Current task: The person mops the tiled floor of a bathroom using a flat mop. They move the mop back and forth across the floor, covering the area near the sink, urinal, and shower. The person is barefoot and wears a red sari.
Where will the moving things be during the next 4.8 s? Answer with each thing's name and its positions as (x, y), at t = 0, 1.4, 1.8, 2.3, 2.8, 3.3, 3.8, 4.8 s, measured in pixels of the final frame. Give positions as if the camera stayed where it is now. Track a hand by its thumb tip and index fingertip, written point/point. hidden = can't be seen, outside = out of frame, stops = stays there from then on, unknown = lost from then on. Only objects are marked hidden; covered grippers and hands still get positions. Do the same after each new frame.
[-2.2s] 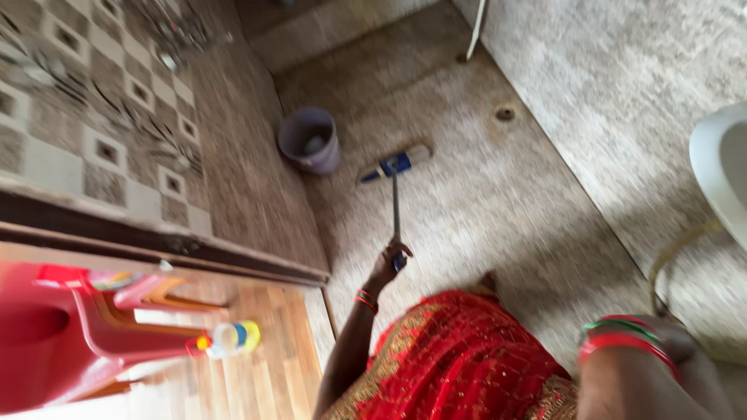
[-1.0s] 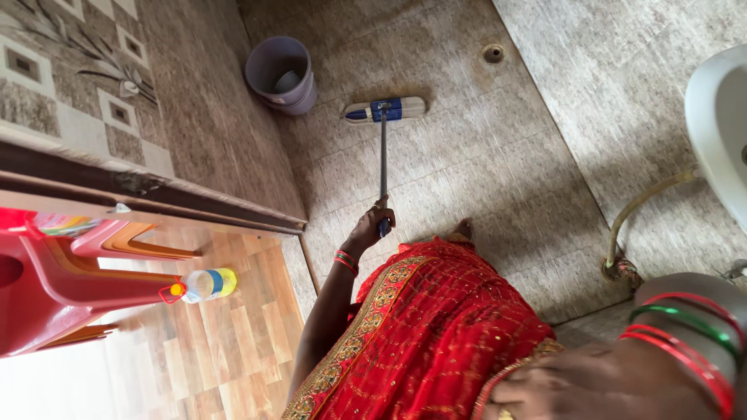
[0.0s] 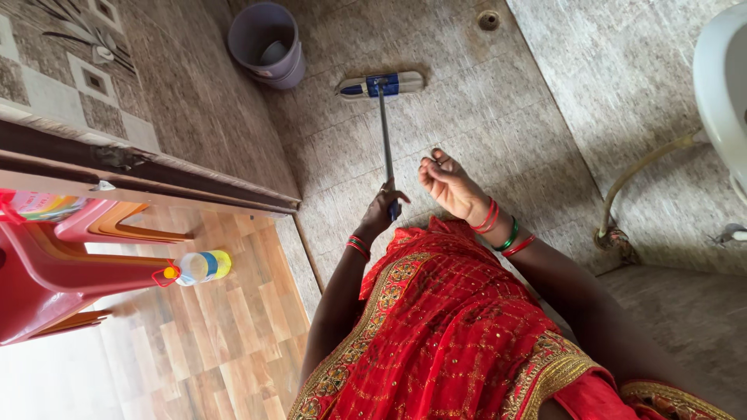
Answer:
blue and white flat mop: (382, 86) (387, 89) (401, 119) (429, 76) (449, 41) (462, 51) (462, 37) (480, 33)
left hand: (397, 207)/(406, 201) (421, 212)/(423, 192) (419, 206)/(426, 198) (438, 151)/(442, 143) (473, 130)/(475, 124) (488, 131)/(489, 126) (467, 131)/(470, 120) (475, 151)/(477, 143)
right hand: (430, 171)/(434, 161) (401, 213)/(390, 204) (395, 213)/(387, 210) (426, 152)/(415, 152) (476, 107)/(465, 102) (497, 88)/(498, 86) (467, 109)/(470, 107) (504, 94)/(492, 98)

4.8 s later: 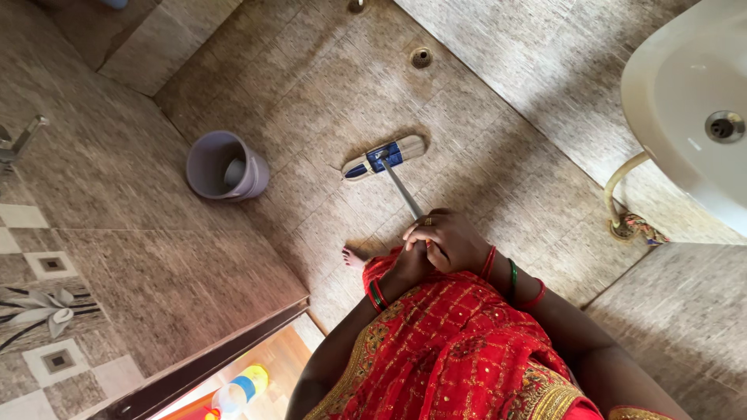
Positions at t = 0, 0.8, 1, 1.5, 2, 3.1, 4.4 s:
blue and white flat mop: (384, 157) (367, 124) (367, 130) (396, 159) (392, 131) (391, 150) (382, 160)
left hand: (436, 246)/(435, 234) (423, 216)/(424, 202) (424, 219)/(424, 208) (412, 226)/(410, 222) (426, 232)/(427, 217) (426, 240)/(428, 225) (434, 240)/(440, 231)
right hand: (422, 244)/(415, 245) (401, 234)/(393, 231) (404, 231)/(396, 229) (393, 244)/(394, 238) (413, 237)/(397, 226) (409, 245)/(413, 246) (408, 265)/(398, 268)

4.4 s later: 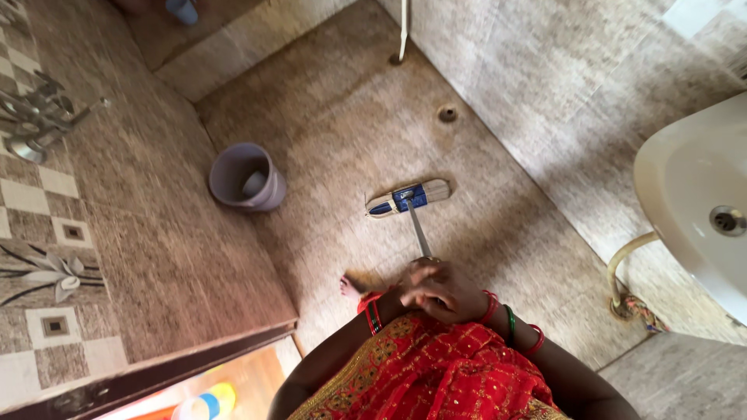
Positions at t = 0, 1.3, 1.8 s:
blue and white flat mop: (409, 198) (398, 190) (390, 182)

